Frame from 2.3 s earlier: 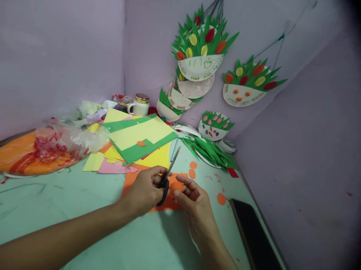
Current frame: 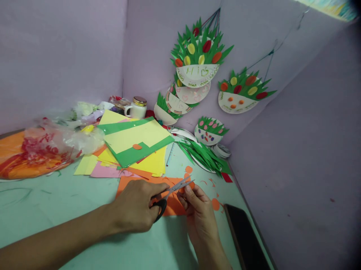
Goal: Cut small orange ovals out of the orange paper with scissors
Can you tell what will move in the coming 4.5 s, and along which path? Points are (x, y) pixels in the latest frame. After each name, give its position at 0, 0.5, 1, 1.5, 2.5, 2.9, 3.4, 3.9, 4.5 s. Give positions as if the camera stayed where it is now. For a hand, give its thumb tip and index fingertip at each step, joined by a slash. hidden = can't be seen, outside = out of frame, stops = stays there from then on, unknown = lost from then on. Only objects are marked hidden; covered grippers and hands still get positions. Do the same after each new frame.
black-handled scissors: (167, 195) (166, 195) (164, 193) (160, 178) (160, 179) (163, 184) (164, 192) (166, 196) (164, 195)
small orange paper oval: (188, 186) (188, 186) (187, 186) (189, 186) (179, 193) (166, 200) (187, 187) stops
left hand: (156, 205)/(164, 205) (156, 203)/(161, 205) (153, 201)/(160, 206) (157, 188)/(156, 193) (165, 193)/(164, 183) (165, 199)/(167, 185) (165, 204)/(166, 190) (158, 204)/(161, 206) (156, 202)/(160, 205)
right hand: (185, 185)/(186, 186) (185, 185)/(185, 186) (185, 184)/(185, 185) (187, 185)/(188, 186) (172, 196)/(177, 193) (159, 204)/(165, 202) (187, 184)/(187, 184) (185, 185)/(185, 187) (184, 185)/(184, 185)

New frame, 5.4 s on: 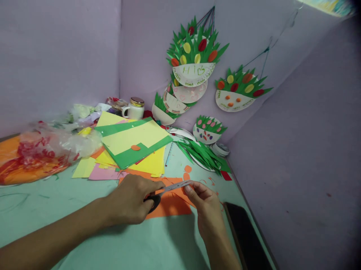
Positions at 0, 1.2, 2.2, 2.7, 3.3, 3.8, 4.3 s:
left hand: (150, 199)/(156, 204) (145, 199)/(153, 203) (161, 200)/(162, 194) (157, 206)/(163, 203) (156, 205)/(163, 202) (154, 202)/(165, 196) (149, 198)/(164, 190)
right hand: (185, 186)/(185, 184) (182, 190)/(183, 189) (189, 185)/(189, 185) (184, 186)/(185, 187) (184, 185)/(185, 187) (182, 186)/(181, 185) (179, 188)/(177, 188)

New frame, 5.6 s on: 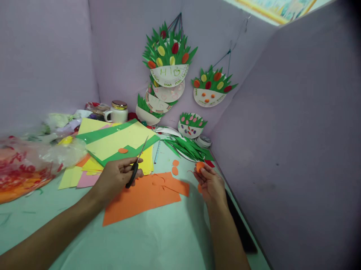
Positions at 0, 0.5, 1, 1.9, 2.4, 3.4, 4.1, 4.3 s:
black-handled scissors: (136, 164) hidden hidden (151, 184) (153, 188) (153, 191) stops
small orange paper oval: (200, 167) (186, 167) stops
orange paper strip: (179, 187) (179, 187) (179, 187) (189, 164) (175, 173) (177, 180) (175, 184) (175, 186)
right hand: (202, 168)/(204, 165) (194, 166)/(194, 161) (202, 188)/(203, 186) (187, 168)/(188, 177) (174, 179)/(178, 191) (179, 176)/(177, 177) (175, 179)/(174, 180) (174, 180)/(174, 181)

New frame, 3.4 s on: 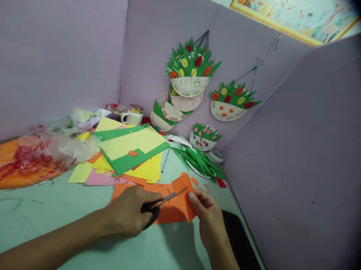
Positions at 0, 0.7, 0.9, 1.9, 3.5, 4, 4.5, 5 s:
black-handled scissors: (159, 204) (159, 205) (158, 206) (157, 209) (157, 186) (160, 194) (165, 206) (164, 205)
orange paper strip: (186, 197) (183, 201) (183, 203) (181, 220) hidden hidden hidden hidden
small orange paper piece: hidden hidden hidden (174, 198) (170, 200) (183, 196) (186, 197) (185, 197)
left hand: (148, 213)/(156, 217) (148, 216)/(156, 220) (150, 216)/(158, 221) (151, 223)/(152, 228) (159, 202)/(163, 187) (163, 210)/(161, 206) (155, 217)/(161, 216) (156, 216)/(159, 216)
right hand: (189, 192)/(186, 193) (184, 195)/(183, 197) (183, 196)/(182, 198) (180, 206)/(182, 205) (163, 202)/(162, 200) (178, 194)/(181, 196) stops

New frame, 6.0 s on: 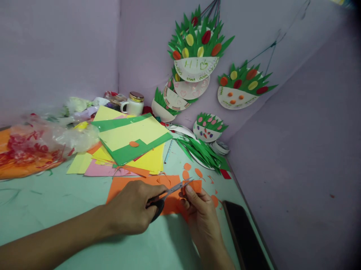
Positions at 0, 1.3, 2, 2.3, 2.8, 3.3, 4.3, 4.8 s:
right hand: (187, 185)/(187, 188) (194, 184)/(192, 190) (191, 185)/(189, 190) (191, 187)/(189, 191) (189, 187)/(191, 193) (193, 185)/(194, 190) (195, 185)/(195, 189) (192, 189)/(193, 192)

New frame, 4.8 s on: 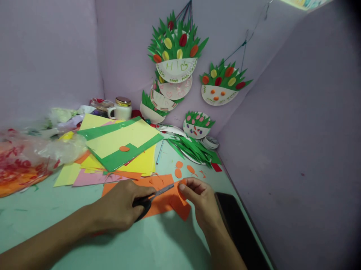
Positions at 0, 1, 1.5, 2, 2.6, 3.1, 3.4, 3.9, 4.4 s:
black-handled scissors: (151, 197) (151, 197) (151, 197) (148, 196) (150, 196) (150, 196) (150, 197) (148, 198) (142, 178)
left hand: (141, 206)/(148, 211) (142, 206)/(153, 209) (141, 204)/(147, 211) (138, 203)/(144, 206) (139, 205)/(147, 211) (140, 206)/(148, 211) (139, 206)/(147, 213) (138, 206)/(140, 211) (149, 185)/(152, 178)

